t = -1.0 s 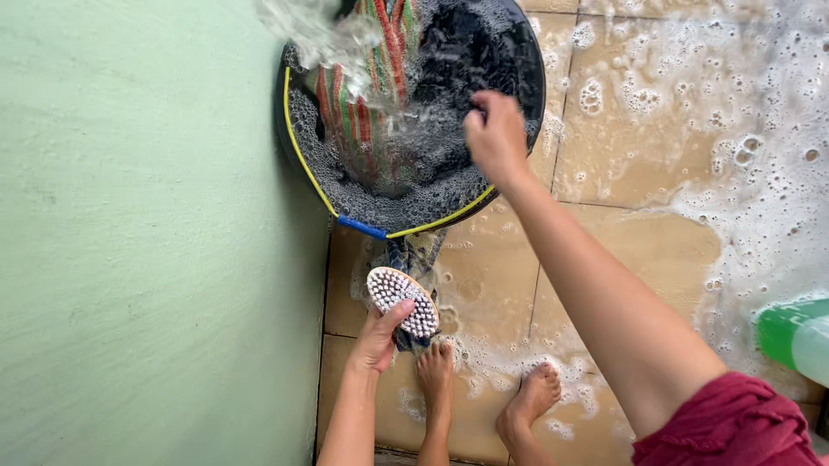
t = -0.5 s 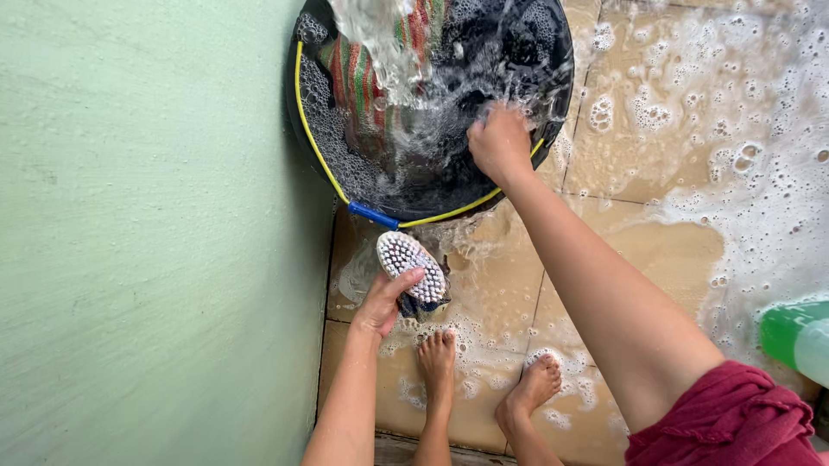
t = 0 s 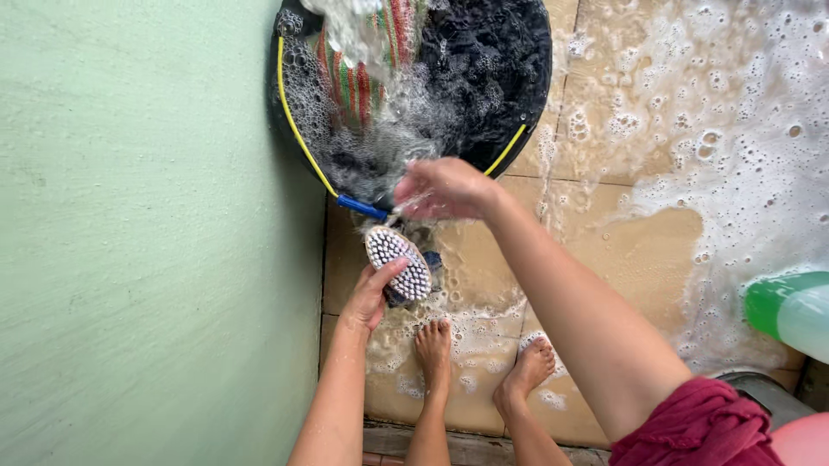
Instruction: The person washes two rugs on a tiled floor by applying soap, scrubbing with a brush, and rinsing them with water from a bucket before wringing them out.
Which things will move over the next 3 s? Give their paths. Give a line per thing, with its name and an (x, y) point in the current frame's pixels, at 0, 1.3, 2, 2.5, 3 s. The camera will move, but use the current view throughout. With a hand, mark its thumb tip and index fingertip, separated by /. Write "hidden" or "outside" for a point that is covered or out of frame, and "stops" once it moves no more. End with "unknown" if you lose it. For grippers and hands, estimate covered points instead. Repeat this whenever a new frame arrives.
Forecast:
oval white scrub brush: (398, 263) outside outside outside hidden
blue, green and white patterned rug: (417, 274) outside outside outside outside
left hand: (401, 264)/(406, 253) outside (599, 398)/(586, 378) (595, 415)/(561, 384) outside
right hand: (410, 171)/(413, 190) outside outside outside outside

